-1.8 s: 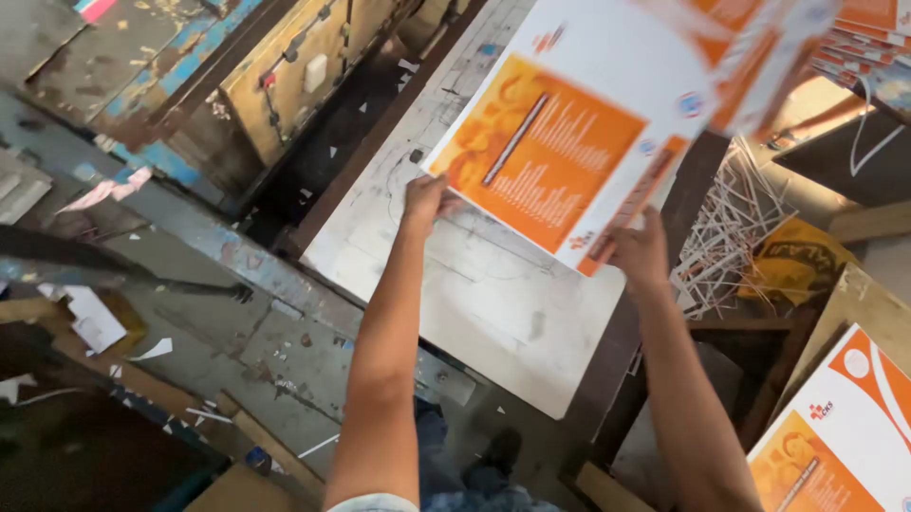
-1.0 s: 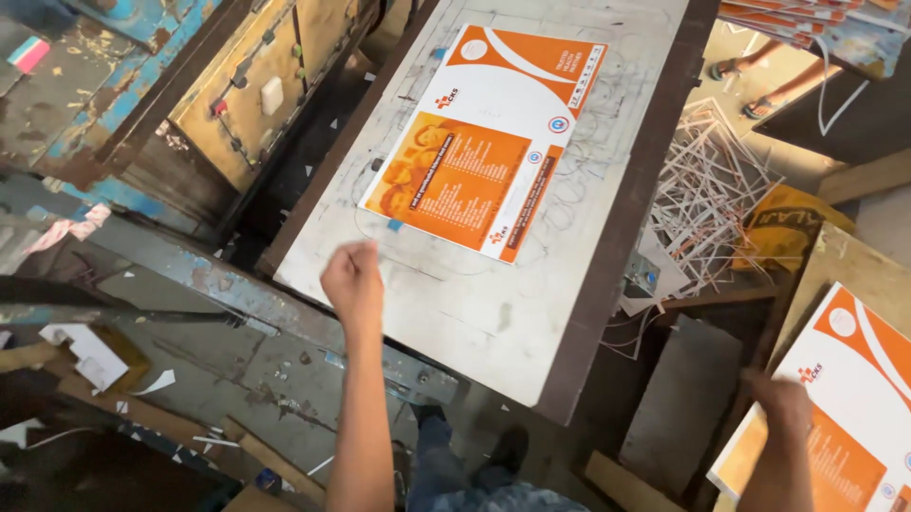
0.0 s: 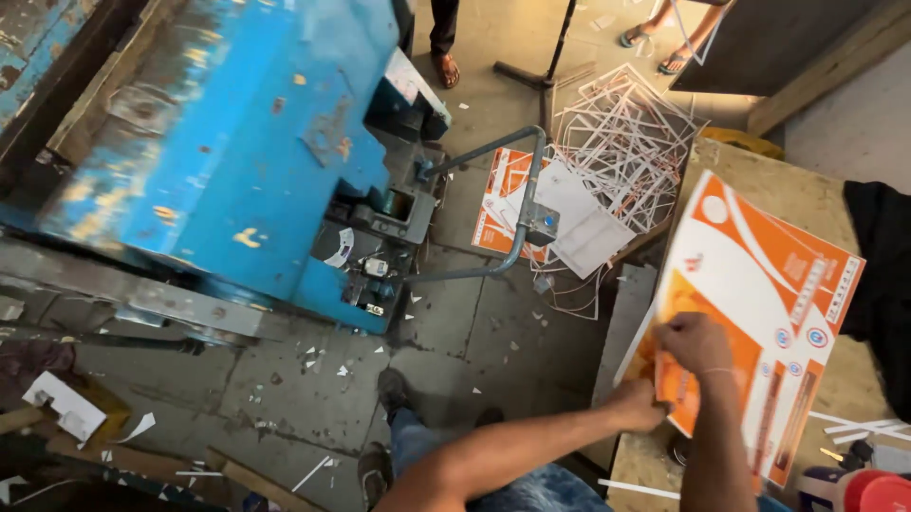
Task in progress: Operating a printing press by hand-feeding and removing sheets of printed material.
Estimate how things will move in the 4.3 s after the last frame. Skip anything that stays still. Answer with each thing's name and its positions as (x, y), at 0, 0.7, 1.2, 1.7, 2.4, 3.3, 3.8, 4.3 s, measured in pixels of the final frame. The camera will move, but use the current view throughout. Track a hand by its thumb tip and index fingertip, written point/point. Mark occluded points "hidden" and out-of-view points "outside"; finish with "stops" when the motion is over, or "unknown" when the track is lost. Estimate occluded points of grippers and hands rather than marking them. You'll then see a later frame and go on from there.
orange and white printed sheet: (747, 306) (682, 291) outside (323, 80) outside stops
orange and white printed sheet: (811, 341) (811, 341) (811, 341) (811, 341) (811, 341) (766, 278) (703, 308) (653, 209)
left hand: (671, 405)/(659, 390) (626, 311)/(618, 324) (386, 96)/(399, 86) (302, 181)/(293, 194) (184, 221)/(188, 222) (661, 372)/(653, 343) (610, 363)/(616, 362) (603, 235)/(603, 243)
right hand: (658, 326)/(669, 339) (683, 414)/(685, 408) (548, 168)/(546, 144) (420, 169)/(437, 148) (650, 326)/(676, 347) (679, 310)/(687, 316) unknown

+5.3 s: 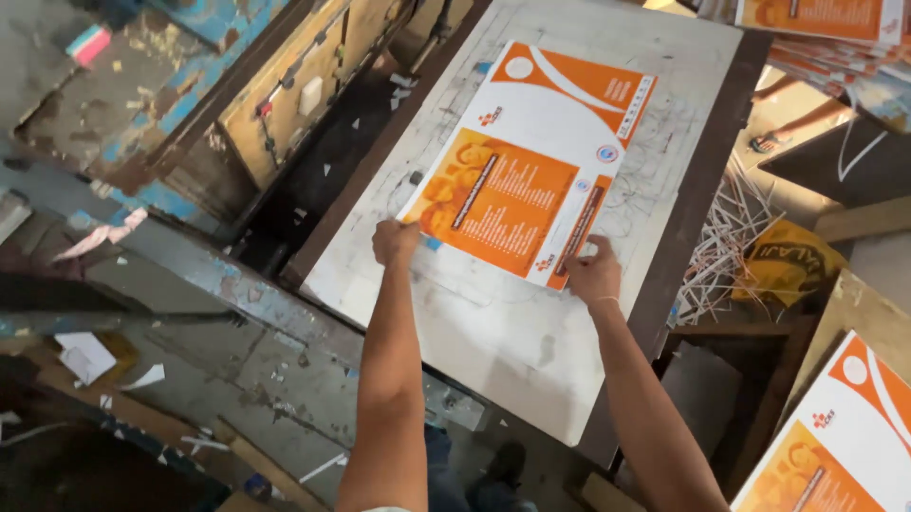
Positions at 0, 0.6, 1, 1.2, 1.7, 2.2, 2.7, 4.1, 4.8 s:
orange and white printed sheet: (531, 161) (574, 200) (574, 200) (574, 200) (574, 200) (574, 200) (574, 200) (574, 200) hidden
orange and white printed sheet: (843, 441) (843, 441) (808, 444) (813, 456) (783, 446) (770, 436) (874, 149) (573, 200) (573, 200)
orange and white printed sheet: hidden hidden hidden hidden (863, 470) (863, 470) (863, 470) (863, 470) (855, 490)
left hand: (416, 226)/(402, 229) (335, 325)/(335, 330) (677, 466)/(668, 467) outside outside (734, 463)/(729, 459) (722, 234)/(719, 217) (431, 337)/(427, 339) outside
right hand: (566, 259)/(585, 242) (724, 469)/(739, 494) (737, 476)/(729, 479) (748, 475)/(739, 477) (763, 486)/(760, 487) outside (802, 344)/(787, 317) (718, 463)/(744, 481) (764, 479)/(760, 484)

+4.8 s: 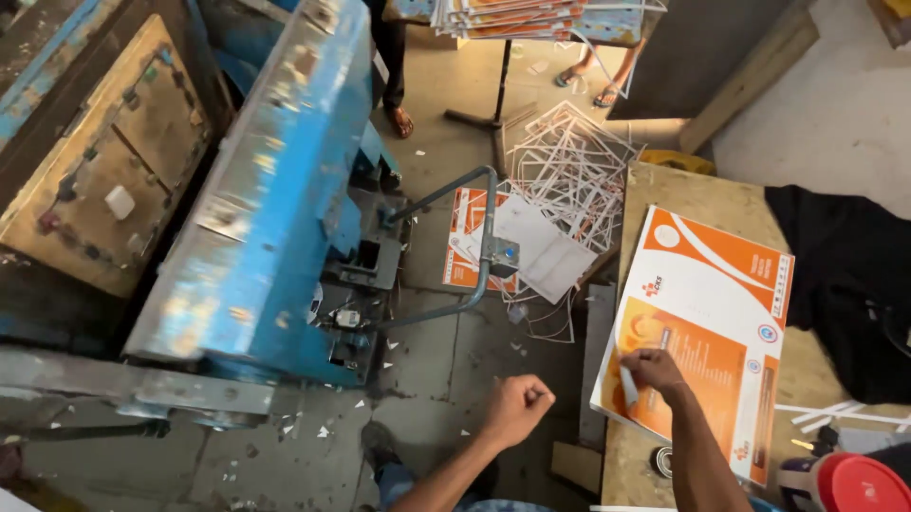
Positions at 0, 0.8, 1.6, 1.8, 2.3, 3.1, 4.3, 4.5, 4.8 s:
orange and white printed sheet: (700, 334) (647, 350) (374, 81) (317, 130) outside stops
orange and white printed sheet: hidden (732, 323) (732, 323) (732, 323) (732, 323) (688, 330) (615, 330) (560, 273) (418, 91)
left hand: (554, 399)/(551, 396) (574, 390)/(586, 388) (224, 196)/(244, 192) (228, 232)/(237, 237) (218, 271)/(213, 278) (350, 358)/(350, 365) (536, 348)/(541, 357) (484, 288)/(489, 304) (277, 197)/(297, 188)
right hand: (625, 357)/(628, 364) (702, 457)/(700, 465) (412, 202)/(398, 191) (347, 215)/(353, 200) (372, 230)/(378, 210) (600, 367)/(597, 372) unknown

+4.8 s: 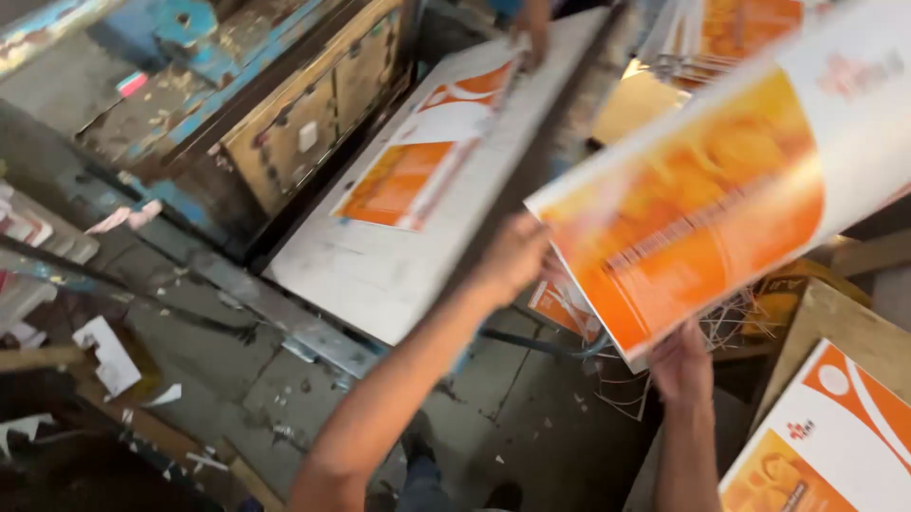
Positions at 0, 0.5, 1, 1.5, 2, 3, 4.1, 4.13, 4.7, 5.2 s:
orange and white printed sheet: (754, 178) (476, 159) (485, 174) (485, 174) (485, 174) (485, 174) (485, 174) (485, 174) (485, 174) hidden
orange and white printed sheet: (826, 448) (826, 448) (826, 448) (825, 479) (849, 486) (782, 364) (484, 162) (482, 165) (484, 177) (484, 177)
orange and white printed sheet: hidden hidden hidden hidden hidden (829, 466) (829, 466) (829, 466) (829, 466) (840, 484)
left hand: (552, 225)/(564, 219) (403, 227)/(397, 233) (355, 233)/(353, 240) (483, 334)/(482, 337) outside/(701, 500) (750, 357)/(739, 366) (402, 227)/(393, 235) (401, 228)/(394, 238) (291, 285)/(290, 289) (653, 433)/(641, 432)
right hand: (687, 319)/(670, 299) (543, 240)/(561, 223) (670, 320)/(671, 314) (723, 488)/(721, 498) (767, 479)/(770, 486) (741, 458)/(739, 444) (535, 241)/(551, 227) (534, 242)/(550, 227) (713, 465)/(741, 492) (729, 483)/(721, 484)

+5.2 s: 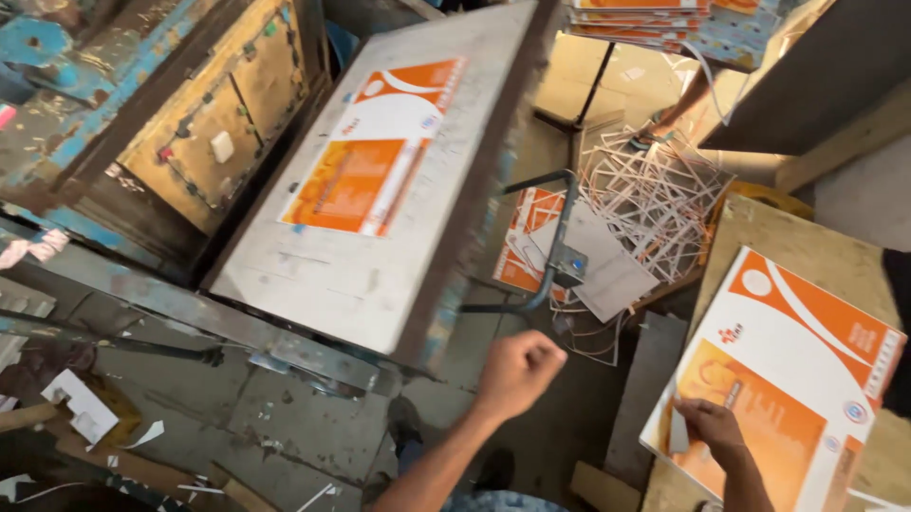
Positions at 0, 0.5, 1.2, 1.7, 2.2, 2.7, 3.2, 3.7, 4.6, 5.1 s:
orange and white printed sheet: (780, 381) (717, 376) (738, 299) (421, 103) (347, 140) (329, 148) stops
orange and white printed sheet: hidden (704, 334) (704, 334) (704, 334) (704, 334) (704, 334) (747, 383) (757, 392) (680, 345) (382, 88)
left hand: (561, 354)/(553, 357) (681, 452)/(687, 442) (648, 358)/(666, 349) (356, 200)/(374, 189) (333, 220)/(333, 227) (310, 232)/(311, 243) (298, 341)/(299, 344) (537, 401)/(534, 405) (608, 328)/(617, 330) (349, 157)/(367, 154)
right hand: (682, 402)/(676, 405) (697, 412)/(698, 412) (694, 418)/(690, 413) (539, 216)/(539, 186) (462, 206)/(475, 189) (529, 228)/(532, 219) (664, 423)/(673, 436) (673, 402)/(672, 408) (689, 439)/(678, 428) (545, 208)/(552, 172)

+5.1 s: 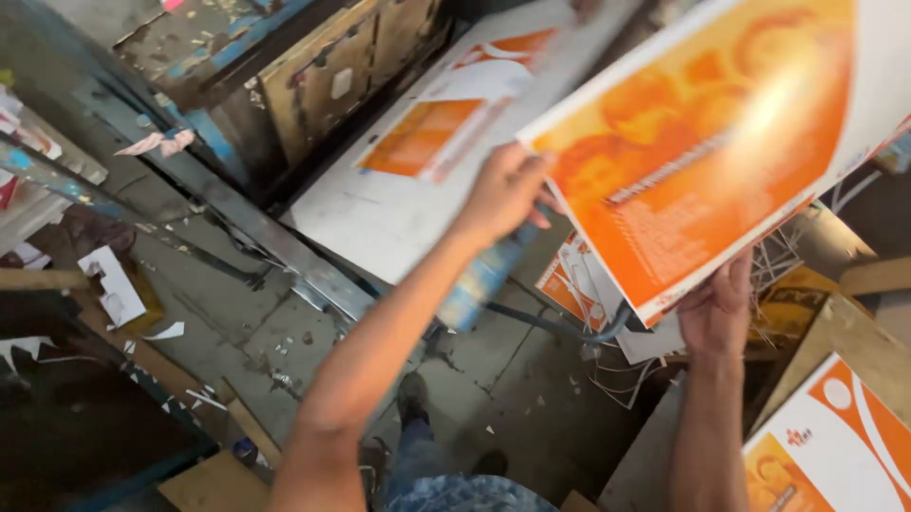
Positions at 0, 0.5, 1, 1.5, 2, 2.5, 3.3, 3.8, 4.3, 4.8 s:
orange and white printed sheet: (740, 128) (505, 116) (510, 133) (510, 133) (510, 133) (510, 133) (510, 133) (510, 133) (510, 133) hidden
orange and white printed sheet: (833, 452) (833, 452) (833, 452) (802, 468) (819, 492) (784, 462) (818, 231) (570, 110) (512, 134) (512, 134)
left hand: (552, 158)/(562, 157) (431, 188)/(426, 195) (378, 199)/(377, 201) (500, 335)/(500, 334) (669, 496)/(664, 492) (688, 486)/(696, 484) (652, 247)/(661, 238) (435, 168)/(437, 178) (410, 193)/(402, 200) (366, 237)/(365, 242)
right hand: (721, 267)/(734, 230) (581, 206)/(596, 192) (696, 314)/(698, 311) (692, 469)/(697, 482) (737, 478)/(728, 477) outside (716, 345)/(702, 316) (580, 217)/(588, 199) (608, 251)/(617, 234) (685, 461)/(695, 468)

